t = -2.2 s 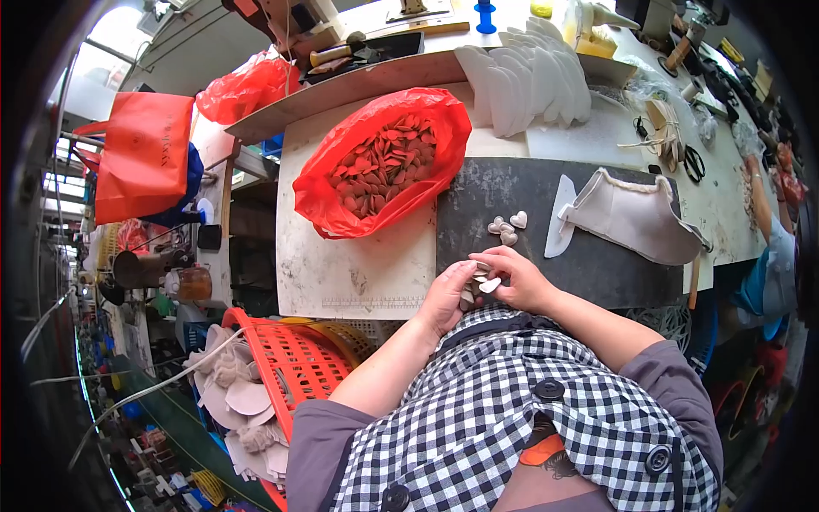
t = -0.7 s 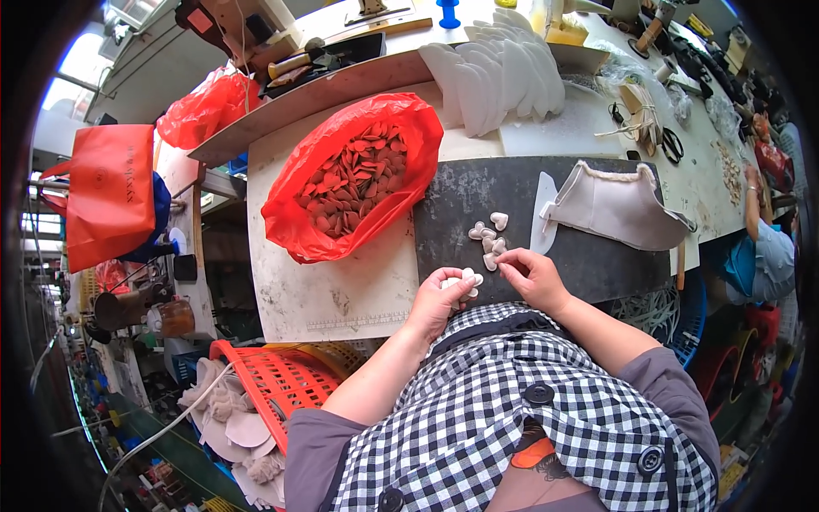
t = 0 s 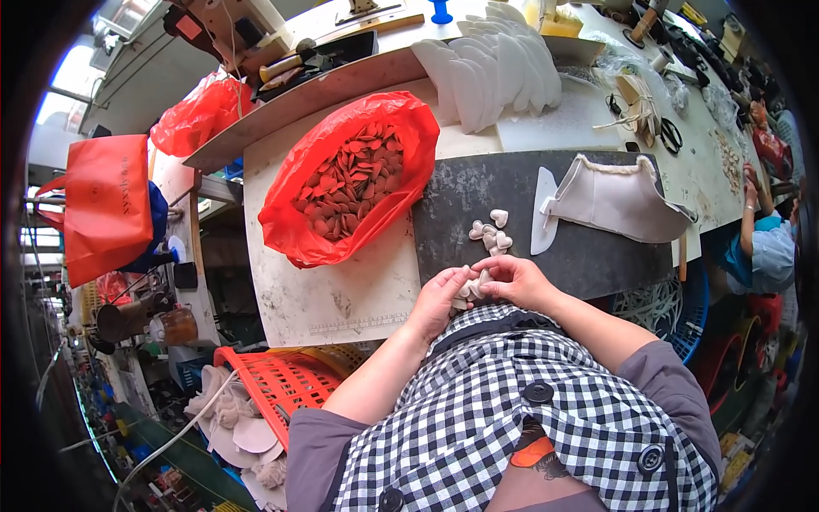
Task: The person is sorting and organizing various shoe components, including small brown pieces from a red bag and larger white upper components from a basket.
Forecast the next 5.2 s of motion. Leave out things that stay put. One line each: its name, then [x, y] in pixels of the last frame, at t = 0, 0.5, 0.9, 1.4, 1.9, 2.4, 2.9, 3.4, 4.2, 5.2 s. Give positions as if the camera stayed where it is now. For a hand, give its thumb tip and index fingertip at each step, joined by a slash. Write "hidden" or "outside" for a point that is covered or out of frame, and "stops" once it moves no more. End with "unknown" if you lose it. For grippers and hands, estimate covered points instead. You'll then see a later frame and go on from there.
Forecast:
bunch of small beige heart-shaped pieces: [470, 289] [457, 284] [468, 286] [455, 287] [461, 288] [455, 287] [455, 290] [486, 255] [492, 246] [492, 246]
left hand: [469, 275]/[473, 273] [456, 274]/[458, 263] [466, 277]/[469, 264] [438, 258]/[464, 257] [454, 286]/[466, 256] [457, 285]/[463, 259] [424, 258]/[459, 253] [428, 263]/[453, 267] [422, 266]/[440, 270] [429, 270]/[441, 270]
right hand: [482, 288]/[475, 272] [505, 270]/[503, 249] [484, 291]/[471, 270] [483, 286]/[474, 258] [476, 302]/[459, 276] [476, 294]/[467, 283] [470, 296]/[447, 278] [487, 272]/[480, 255] [532, 271]/[529, 244] [532, 272]/[526, 252]

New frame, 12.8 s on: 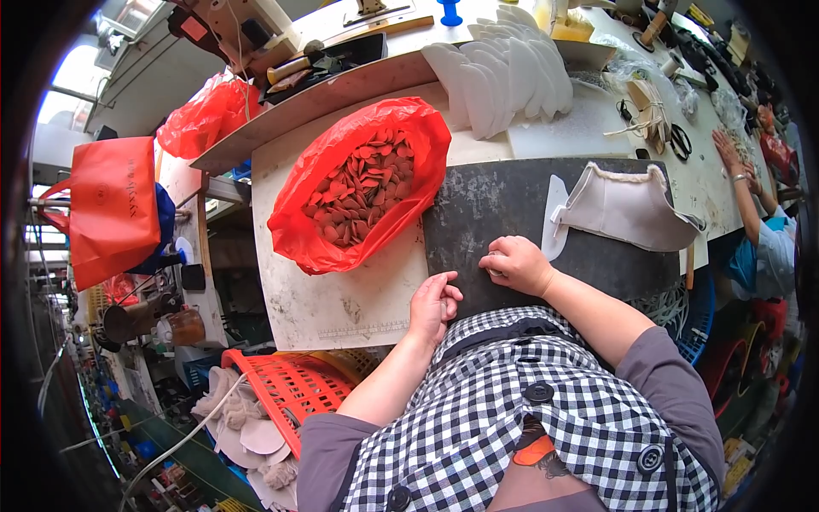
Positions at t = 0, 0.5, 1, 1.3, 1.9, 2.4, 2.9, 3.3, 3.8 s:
bunch of small beige heart-shaped pieces: [496, 266] [601, 223] [695, 179] [720, 231] [696, 220] [701, 246] [686, 263] [679, 257] [732, 222]
right hand: [495, 272]/[487, 264] [495, 264]/[489, 255] [687, 165]/[690, 153] [732, 208]/[733, 205] [713, 218]/[714, 205] [715, 240]/[717, 227] [701, 251]/[697, 242] [690, 244]/[684, 232] [743, 215]/[740, 204]

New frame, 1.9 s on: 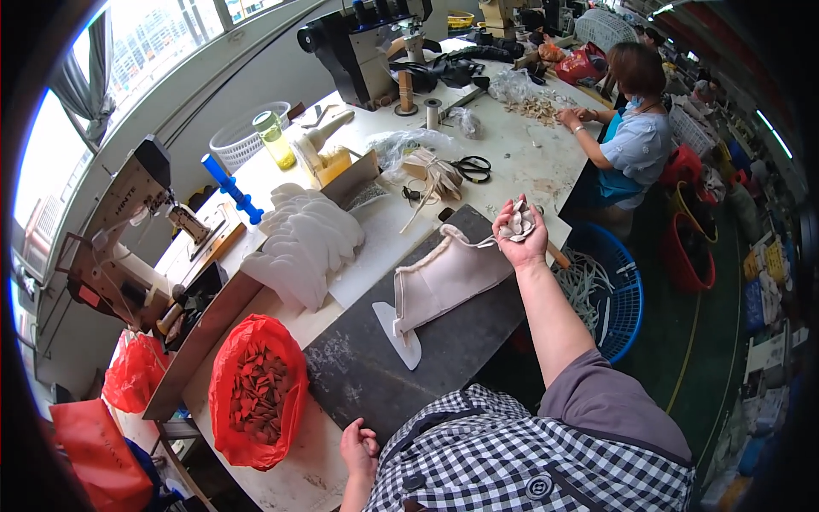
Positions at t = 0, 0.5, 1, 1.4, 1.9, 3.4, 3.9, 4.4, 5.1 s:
bunch of small beige heart-shaped pieces: [518, 223] [539, 237] [541, 258] [535, 258] [564, 178] [539, 243] [511, 249] [544, 194] [528, 214]
pale fur-trimmed boot upper: [447, 279] [447, 279] [447, 279] [447, 279] [447, 279] [402, 272] [399, 271] [394, 278] [409, 262]
left hand: [351, 424]/[360, 421] [355, 421]/[363, 419] [368, 400]/[375, 399] [408, 379]/[407, 368] [433, 347]/[437, 349] [407, 317]/[391, 286] [408, 315]/[391, 286] [404, 320]/[388, 288] [445, 291]/[451, 272]
right hand: [531, 204]/[524, 195] [546, 218]/[540, 208] [547, 236]/[537, 234] [536, 239]/[524, 236] [568, 162]/[560, 156] [538, 226]/[527, 225] [516, 229]/[502, 227] [556, 186]/[548, 177] [536, 198]/[527, 193]

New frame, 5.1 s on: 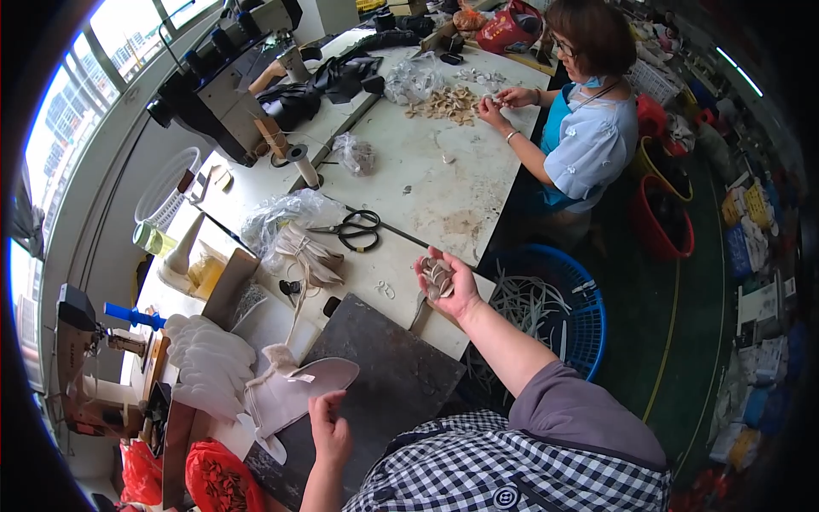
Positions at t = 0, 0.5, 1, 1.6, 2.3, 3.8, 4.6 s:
bunch of small beige heart-shaped pieces: [436, 278] hidden hidden hidden [402, 421] [418, 290] [427, 325]
left hand: [337, 413]/[338, 394] [417, 401]/[420, 378] [403, 401]/[399, 377] [429, 414]/[396, 372] [386, 425]/[364, 398] [301, 489]/[284, 491] [301, 487]/[284, 490]
right hand: [445, 253]/[432, 251] [398, 364]/[377, 369] [386, 377]/[366, 384] [381, 387]/[361, 396] [383, 401]/[388, 416] [421, 265]/[411, 270] [415, 299]/[415, 310]

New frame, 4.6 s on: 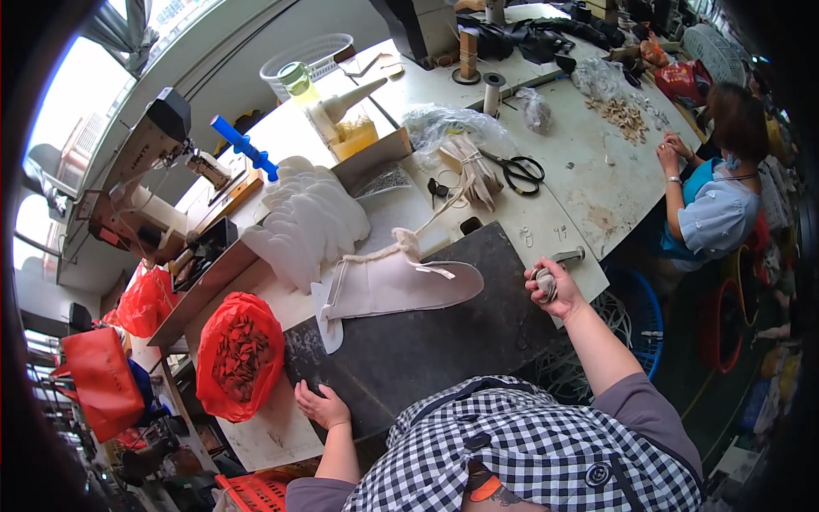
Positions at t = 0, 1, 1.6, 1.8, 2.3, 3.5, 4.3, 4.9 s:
bunch of small beige heart-shaped pieces: [545, 284] [513, 308] [512, 319] [507, 321] [449, 359] [278, 315] stops
pale fur-trimmed boot upper: [398, 283] [398, 283] [398, 283] [398, 283] [398, 283] [398, 283] [410, 332] [507, 297]
left hand: [318, 388]/[299, 383] [319, 388]/[299, 383] [327, 385]/[306, 380] [327, 388]/[305, 384] [323, 385]/[298, 376] [270, 390]/[237, 379] [362, 399]/[359, 376] [412, 343]/[391, 314]
right hand: [543, 257]/[538, 266] [519, 275]/[507, 288] [507, 290]/[504, 302] [503, 291]/[502, 305] [438, 330]/[444, 345] [295, 291]/[290, 287] [478, 329]/[466, 323] [584, 317]/[583, 312]

